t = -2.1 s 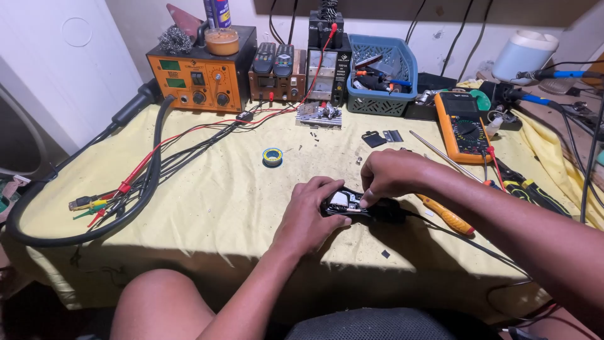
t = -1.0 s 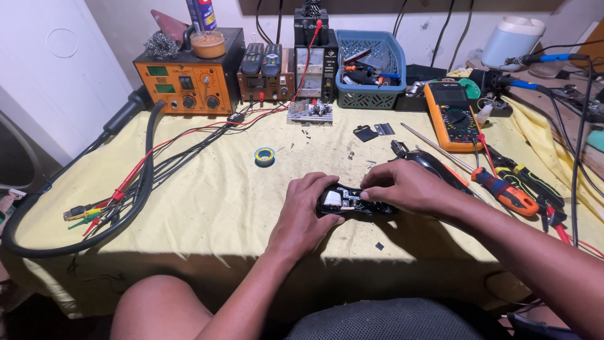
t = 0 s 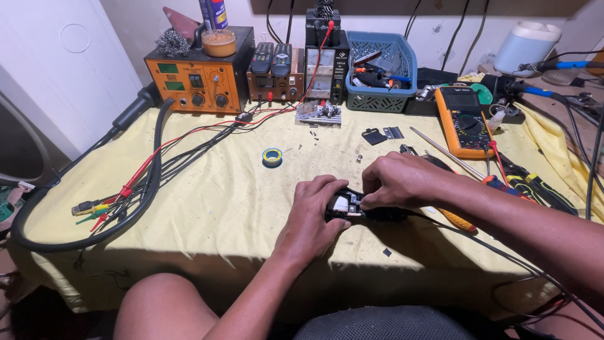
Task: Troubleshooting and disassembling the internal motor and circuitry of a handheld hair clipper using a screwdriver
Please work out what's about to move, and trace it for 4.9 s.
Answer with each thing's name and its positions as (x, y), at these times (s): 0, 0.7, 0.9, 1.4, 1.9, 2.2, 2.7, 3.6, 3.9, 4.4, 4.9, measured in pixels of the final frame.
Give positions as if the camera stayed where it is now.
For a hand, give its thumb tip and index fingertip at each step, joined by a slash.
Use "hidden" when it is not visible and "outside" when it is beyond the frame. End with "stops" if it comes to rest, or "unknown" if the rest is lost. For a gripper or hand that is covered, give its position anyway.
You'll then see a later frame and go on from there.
left hand: (346, 227)/(348, 185) (346, 227)/(348, 184) (346, 226)/(348, 185) (345, 224)/(350, 184) (348, 223)/(341, 177) (351, 219)/(340, 176) (351, 218)/(339, 176) (350, 224)/(327, 167) (343, 224)/(330, 177) stops
right hand: (364, 201)/(367, 202) (377, 193)/(366, 197) (378, 194)/(365, 193) (382, 199)/(369, 192) (377, 207)/(369, 188) (371, 222)/(368, 186) (373, 219)/(367, 185) (393, 219)/(391, 190) stops

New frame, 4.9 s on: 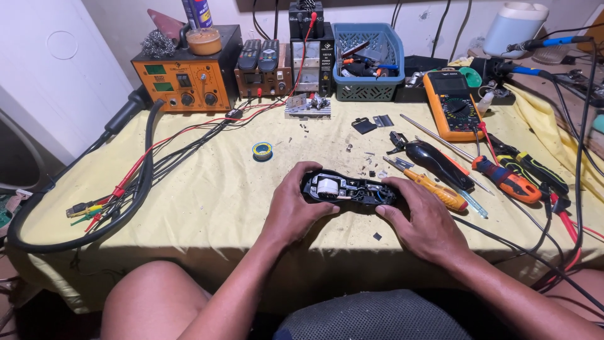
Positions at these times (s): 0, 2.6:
opened black corded hair clipper: (348, 190) (264, 173)
left hand: (334, 210)/(320, 168) (236, 155)/(273, 154)
right hand: (382, 209)/(383, 181) (564, 305)/(550, 295)

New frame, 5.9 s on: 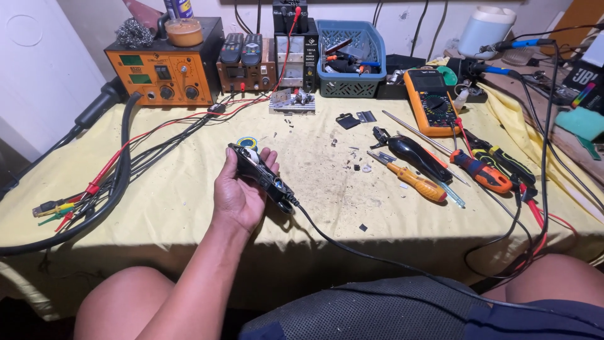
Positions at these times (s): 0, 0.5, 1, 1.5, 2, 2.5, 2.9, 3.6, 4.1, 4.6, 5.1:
opened black corded hair clipper: (261, 177) (296, 178) (325, 180) (328, 182) (326, 181) (327, 181) (327, 180) (328, 184) (329, 187) stops
left hand: (229, 146)/(253, 148) (260, 157)/(281, 153) (300, 186)/(293, 168) (309, 188)/(300, 172) (311, 185)/(302, 171) (311, 185)/(303, 171) (311, 186)/(303, 171) (312, 198)/(301, 172) (313, 203)/(302, 167) (314, 209)/(304, 165) (315, 212)/(305, 165)

